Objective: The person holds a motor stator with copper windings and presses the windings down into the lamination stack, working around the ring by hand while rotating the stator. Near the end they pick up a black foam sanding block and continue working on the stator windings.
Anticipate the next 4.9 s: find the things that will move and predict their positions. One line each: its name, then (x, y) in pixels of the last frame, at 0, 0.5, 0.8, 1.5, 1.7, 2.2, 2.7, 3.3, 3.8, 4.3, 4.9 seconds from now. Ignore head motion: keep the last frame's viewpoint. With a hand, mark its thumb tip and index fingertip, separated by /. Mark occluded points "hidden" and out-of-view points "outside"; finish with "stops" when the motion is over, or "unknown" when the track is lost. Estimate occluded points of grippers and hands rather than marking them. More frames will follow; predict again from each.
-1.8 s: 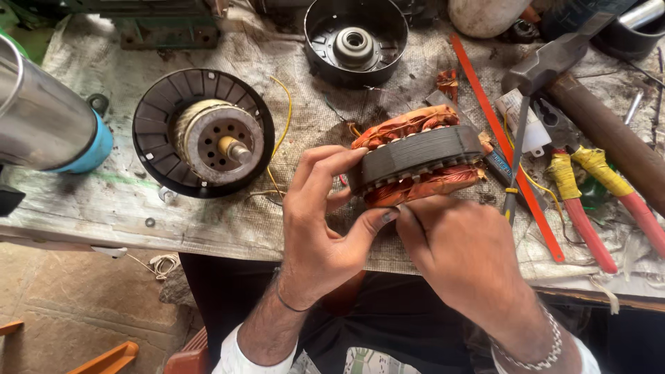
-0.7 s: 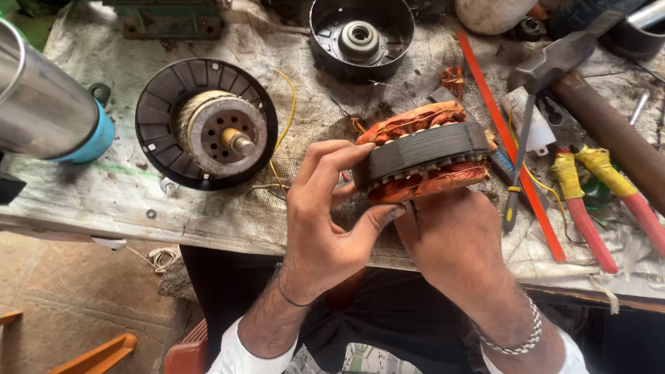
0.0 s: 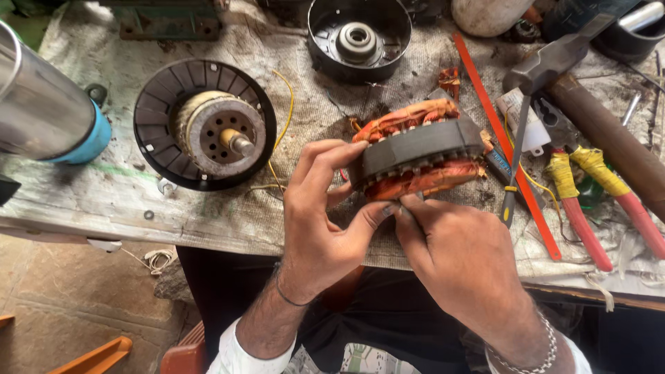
black sanding block: (414, 212) (431, 213) (420, 212) hidden hidden hidden hidden hidden hidden (402, 215) hidden
right hand: (401, 218)/(408, 219) (413, 212)/(416, 198) (404, 208)/(412, 208) (398, 206)/(412, 214) (399, 207)/(410, 215) (398, 208)/(413, 206) (398, 208)/(417, 215) (397, 204)/(411, 211) (394, 204)/(407, 212) (388, 212)/(407, 217) (390, 204)/(403, 220)

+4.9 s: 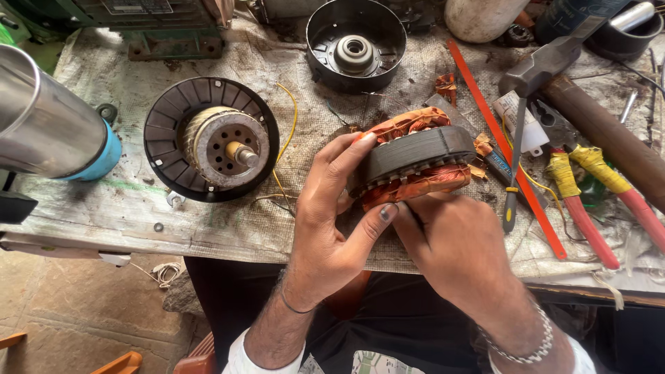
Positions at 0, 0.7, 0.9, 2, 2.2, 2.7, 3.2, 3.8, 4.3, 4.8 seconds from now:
motor stator with copper windings: (414, 156) (410, 156) (414, 154) (399, 155) (407, 158) (407, 156) (404, 153) (406, 158) (413, 153) (422, 160)
left hand: (395, 206)/(371, 144) (390, 203)/(368, 139) (393, 206)/(369, 138) (378, 203)/(350, 143) (395, 214)/(377, 147) (395, 208)/(376, 148) (385, 204)/(366, 140) (389, 213)/(366, 145) (398, 201)/(372, 139) (405, 213)/(382, 151)
right hand: (393, 209)/(408, 225) (394, 214)/(406, 220) (395, 215)/(406, 211) (392, 216)/(405, 221) (401, 216)/(409, 211) (395, 214)/(415, 227) (387, 213)/(408, 219) (397, 233)/(414, 235) (406, 222)/(412, 207) (400, 221)/(413, 222)

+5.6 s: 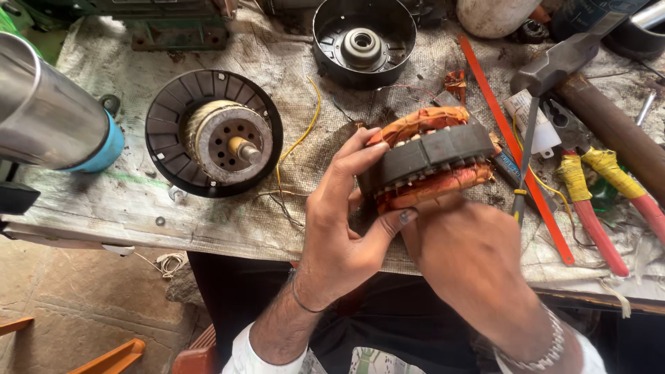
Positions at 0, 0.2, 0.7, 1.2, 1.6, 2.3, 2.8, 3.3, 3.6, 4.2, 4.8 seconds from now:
left hand: (407, 211)/(384, 146) (408, 212)/(385, 145) (401, 206)/(380, 142) (401, 210)/(383, 144) (402, 208)/(381, 145) (400, 206)/(380, 144) (397, 206)/(376, 145) (396, 208)/(378, 145) (398, 208)/(377, 144) (398, 205)/(376, 144) (391, 209)/(372, 145)
right hand: (408, 223)/(430, 235) (405, 218)/(423, 229) (403, 218)/(419, 224) (405, 213)/(416, 217) (396, 211)/(414, 213) (399, 209)/(415, 219) (401, 207)/(416, 219) (398, 210)/(416, 217) (399, 214)/(416, 222) (402, 213)/(419, 217) (398, 212)/(410, 224)

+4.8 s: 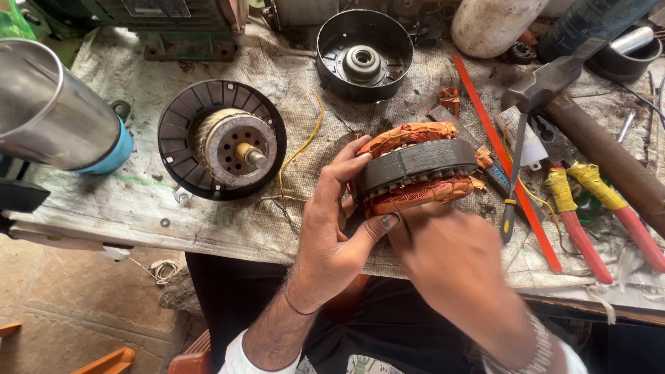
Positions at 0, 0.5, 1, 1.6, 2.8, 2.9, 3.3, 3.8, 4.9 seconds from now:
motor stator with copper windings: (417, 166) (414, 166) (415, 167) (416, 164) (417, 167) (417, 166) (420, 168) (417, 169) (400, 163)
black sanding block: hidden (405, 226) hidden hidden (430, 231) (431, 232) (432, 235) (434, 239) (453, 235)
left hand: (388, 216)/(370, 155) (391, 214)/(370, 155) (391, 217)/(370, 156) (394, 218)/(372, 155) (394, 222)/(370, 155) (394, 222)/(371, 151) (387, 227)/(378, 158) (390, 223)/(368, 159) (376, 214)/(356, 152)
right hand: (394, 220)/(406, 232) (393, 223)/(404, 227) (391, 223)/(398, 226) (399, 224)/(410, 220) (425, 249)/(428, 219) (424, 249)/(429, 220) (422, 259)/(431, 220) (422, 266)/(433, 225) (474, 241)/(454, 205)

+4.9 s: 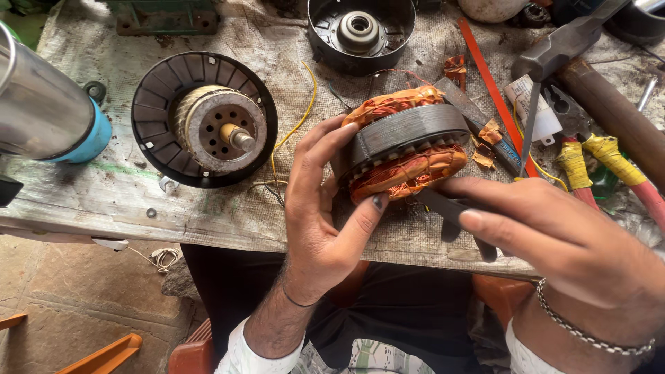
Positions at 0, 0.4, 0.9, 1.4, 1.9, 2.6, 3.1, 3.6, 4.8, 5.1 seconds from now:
motor stator with copper windings: (402, 142) (408, 138) (426, 146) (425, 149) (428, 151) stops
black sanding block: (457, 216) (464, 212) (431, 218) (425, 222) (422, 223) (435, 222) (428, 218) hidden (423, 219) (429, 222)
left hand: (377, 197)/(354, 132) (390, 195)/(359, 136) (405, 208)/(372, 145) (402, 214)/(373, 146) (398, 212)/(377, 145) (400, 211)/(382, 142) (409, 212)/(382, 143) (405, 211)/(380, 141) (397, 209)/(379, 147) (400, 211)/(384, 145)
right hand: (480, 222)/(458, 185) (464, 233)/(450, 194) (409, 213)/(423, 201) (403, 223)/(423, 205) (397, 218)/(418, 214) (401, 217)/(418, 212) (409, 214)/(421, 212) (402, 202)/(417, 204) (404, 214)/(426, 208) (404, 219)/(424, 212)

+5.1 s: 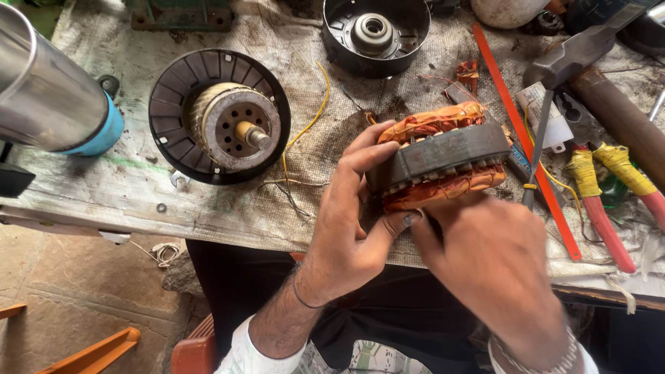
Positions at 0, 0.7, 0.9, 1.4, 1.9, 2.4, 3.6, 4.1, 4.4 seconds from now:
black sanding block: (434, 225) (433, 224) (431, 227) (440, 226) (433, 222) (435, 220) (426, 214) (427, 225) (432, 230)
right hand: (410, 222)/(430, 216) (415, 221)/(431, 218) (411, 222)/(427, 217) (412, 219)/(428, 217) (407, 219)/(430, 218) (407, 214)/(415, 211) (407, 210)/(421, 203) (408, 219)/(430, 218) (411, 223)/(419, 213)

